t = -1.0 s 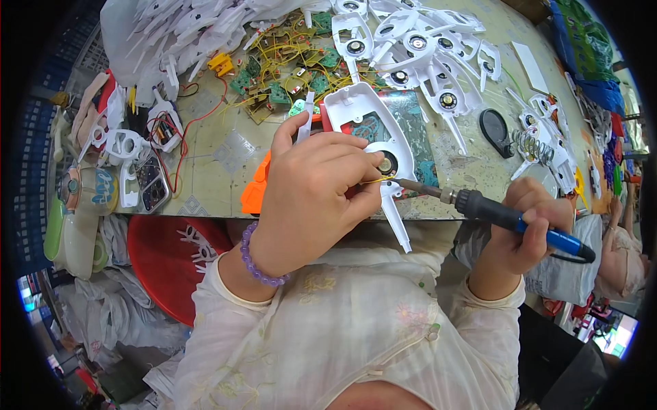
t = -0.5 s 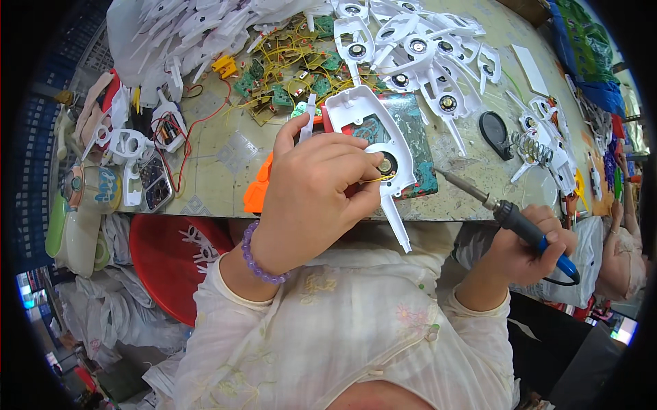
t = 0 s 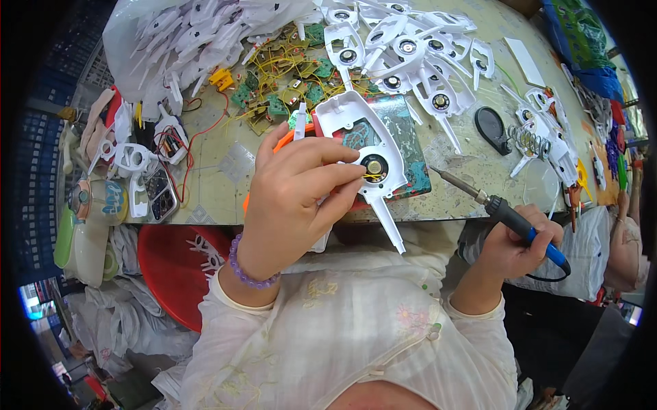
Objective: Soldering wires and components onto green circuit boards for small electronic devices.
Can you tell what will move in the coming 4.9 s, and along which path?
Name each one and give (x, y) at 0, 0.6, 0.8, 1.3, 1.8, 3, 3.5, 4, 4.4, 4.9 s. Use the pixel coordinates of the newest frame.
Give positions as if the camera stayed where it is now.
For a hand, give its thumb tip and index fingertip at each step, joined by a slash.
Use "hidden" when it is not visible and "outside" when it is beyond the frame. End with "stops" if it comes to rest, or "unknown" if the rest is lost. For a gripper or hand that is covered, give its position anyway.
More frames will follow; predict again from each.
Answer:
blue and black soldering iron: (503, 212) (501, 211) (500, 211) (500, 219) (476, 219) (473, 224) (583, 212) (544, 153) stops
white casing half with speaker: (368, 149) (368, 149) (368, 149) (368, 149) (368, 149) (368, 149) (368, 149) (368, 149) (369, 153) (318, 192)
white casing half with yellow wires: (300, 128) (300, 128) (300, 128) (300, 128) (300, 128) (300, 128) (300, 128) (300, 128) (300, 128) (285, 206)
left hand: (349, 185)/(356, 175) (352, 165)/(346, 157) (353, 161)/(350, 155) (357, 182)/(361, 180) (359, 183)/(359, 184) (360, 183)/(360, 184) (356, 183)/(355, 184) (366, 185)/(365, 187) (299, 193)/(286, 178) (261, 229)/(262, 236)
right hand: (546, 233)/(535, 235) (541, 232)/(532, 232) (540, 231)/(531, 232) (548, 241)/(536, 236) (526, 245)/(518, 233) (503, 248)/(514, 236) (601, 235)/(596, 236) (521, 182)/(531, 184) (386, 239)/(366, 232) (282, 122)/(291, 114)

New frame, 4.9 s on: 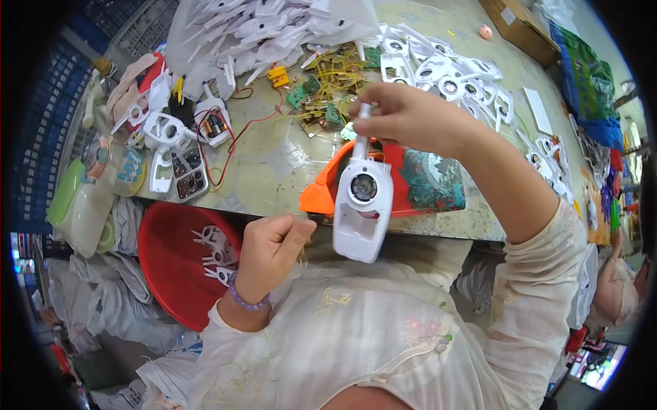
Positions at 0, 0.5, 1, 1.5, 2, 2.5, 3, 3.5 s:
white casing half with speaker: (363, 199) (362, 225) (281, 262) (192, 251) hidden hidden hidden hidden
white casing half with yellow wires: (341, 205) (342, 216) (293, 245) (193, 245) hidden hidden hidden hidden
white plastic casing half: hidden hidden hidden hidden hidden hidden (264, 84) (368, 162)
left hand: (307, 224)/(302, 233) (323, 240)/(357, 222) (260, 281)/(291, 228) (181, 246)/(185, 236) (189, 219)/(175, 237) (243, 84)/(218, 72) (235, 97)/(235, 73) (351, 209)/(368, 161)
right hand: (356, 128)/(359, 123) (362, 161)/(360, 141) (323, 192)/(300, 148) (415, 260)/(414, 228) (407, 266)/(409, 242) (417, 271)/(420, 259) (434, 259)/(438, 247) (367, 239)/(376, 208)

